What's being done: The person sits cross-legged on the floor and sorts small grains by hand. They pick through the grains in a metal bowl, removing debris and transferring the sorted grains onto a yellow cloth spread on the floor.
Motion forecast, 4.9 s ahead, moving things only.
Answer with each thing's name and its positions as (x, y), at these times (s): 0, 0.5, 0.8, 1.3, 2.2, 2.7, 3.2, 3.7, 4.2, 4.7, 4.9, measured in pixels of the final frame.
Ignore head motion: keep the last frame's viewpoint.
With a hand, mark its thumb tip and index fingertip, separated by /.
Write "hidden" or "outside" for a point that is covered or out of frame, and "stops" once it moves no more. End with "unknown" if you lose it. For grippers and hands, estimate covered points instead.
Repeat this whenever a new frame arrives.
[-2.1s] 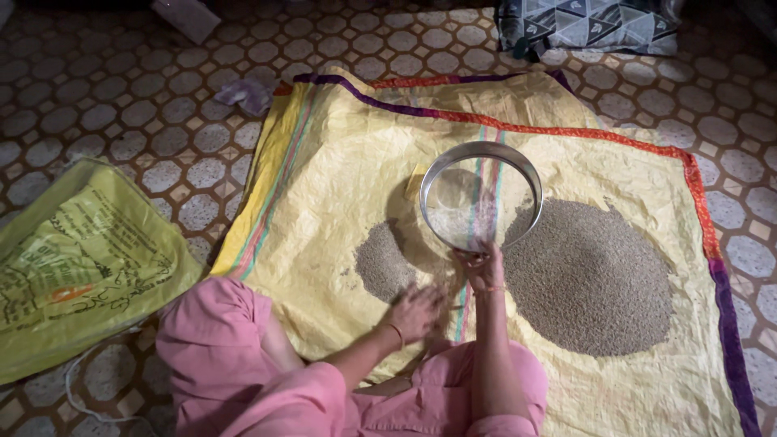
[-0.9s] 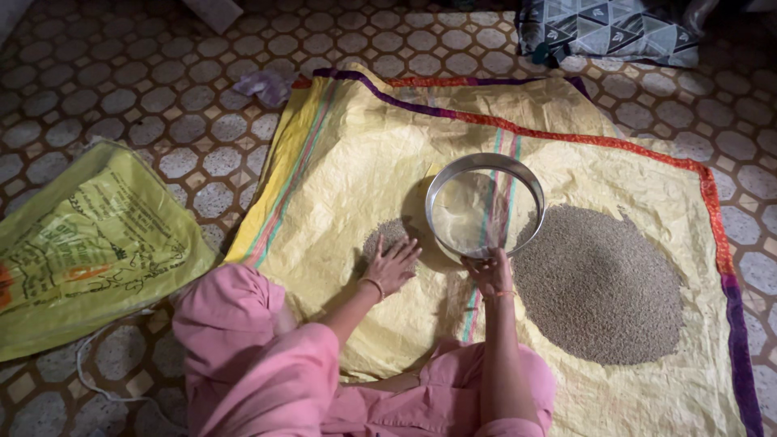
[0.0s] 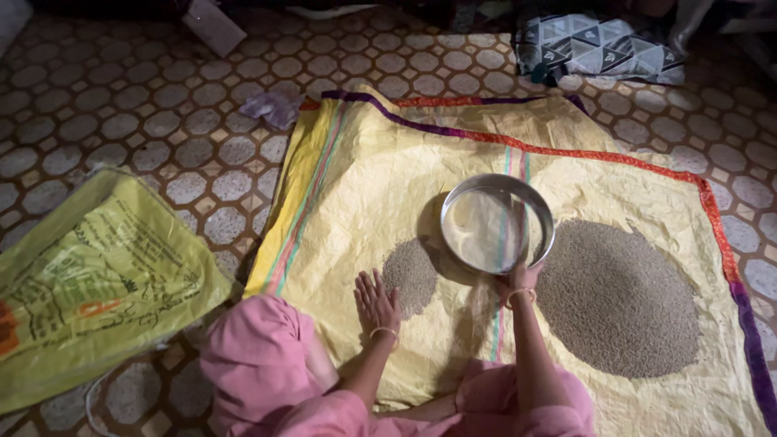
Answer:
round metal sieve: (497, 226) (461, 235) (446, 247) (481, 215) (421, 226) (468, 222) (455, 224) (434, 228) stops
small pile of grains: (410, 277) (407, 285) (411, 294) (411, 294) (411, 294) (411, 294) (411, 294) (411, 294) (389, 288) (395, 291) (396, 288)
right hand: (522, 253)/(547, 255) (504, 259)/(515, 243) (495, 265)/(503, 249) (523, 243)/(531, 231) (463, 231)/(468, 216) (516, 227)/(520, 222) (500, 229)/(507, 222) (501, 261)/(501, 260) (445, 292)/(443, 283) (418, 288)/(415, 281) (412, 287)/(402, 277)

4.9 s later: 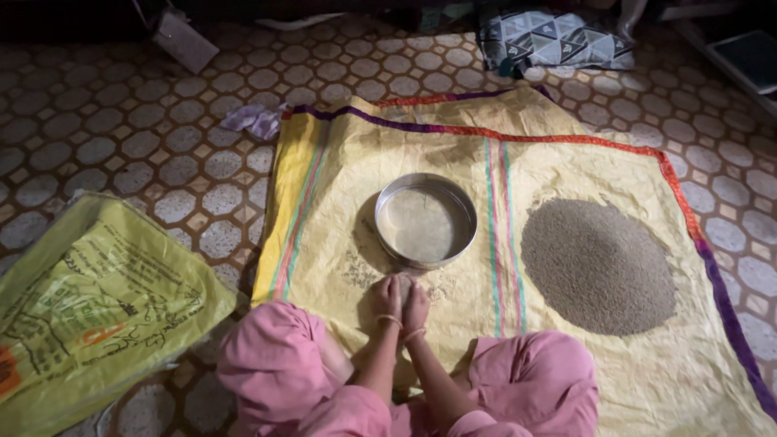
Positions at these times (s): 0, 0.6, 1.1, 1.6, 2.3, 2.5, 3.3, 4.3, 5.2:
small pile of grains: (403, 286) (422, 250) (414, 302) (414, 302) (411, 308) (414, 302) (410, 314) (403, 332) (399, 317)
left hand: (394, 275)/(397, 275) (402, 235)/(417, 229) (403, 261)/(396, 260) (420, 327)/(382, 308) (426, 352)/(412, 349) (428, 336)/(413, 342) (416, 241)/(420, 248) (427, 261)/(432, 261) (374, 261)/(348, 248)
right hand: (417, 284)/(405, 276) (442, 243)/(425, 233) (466, 246)/(459, 241) (465, 304)/(469, 297) (465, 307)/(459, 305) (465, 309)/(457, 306) (445, 281)/(467, 264) (408, 295)/(414, 288) (412, 301)/(412, 274)

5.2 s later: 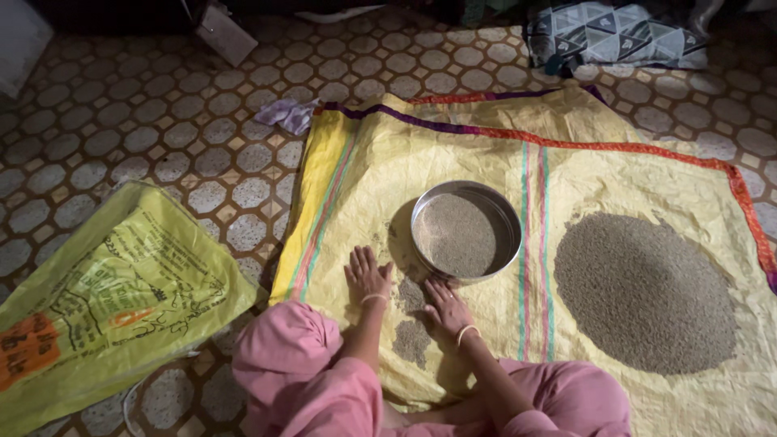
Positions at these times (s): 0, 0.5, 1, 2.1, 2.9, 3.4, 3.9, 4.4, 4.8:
small pile of grains: (410, 323) (412, 325) (414, 326) (408, 329) (427, 333) (425, 321) (429, 315) (421, 304) (432, 305)
left hand: (391, 262)/(366, 247) (399, 244)/(395, 214) (419, 292)/(414, 271) (381, 273)/(362, 257) (434, 305)/(426, 280) (417, 351)/(410, 367) (421, 309)/(426, 320) (414, 293)/(422, 330) (411, 287)/(393, 271)
right hand: (426, 308)/(429, 280) (424, 316)/(431, 284) (424, 315)/(433, 284) (435, 303)/(442, 286) (442, 308)/(434, 297) (433, 340)/(430, 365) (455, 308)/(436, 337) (443, 301)/(429, 330) (488, 298)/(479, 294)

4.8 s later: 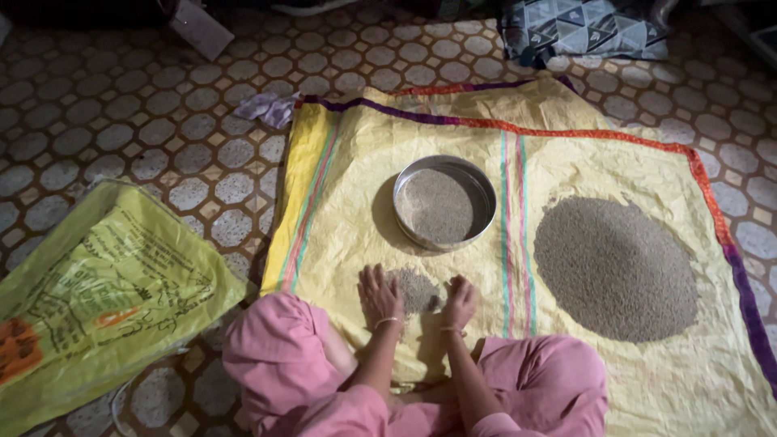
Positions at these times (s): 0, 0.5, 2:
left hand: (395, 275)/(376, 261) (405, 279)/(406, 271) (389, 236)/(394, 243)
right hand: (466, 281)/(458, 277) (423, 282)/(408, 274) (389, 314)/(380, 290)

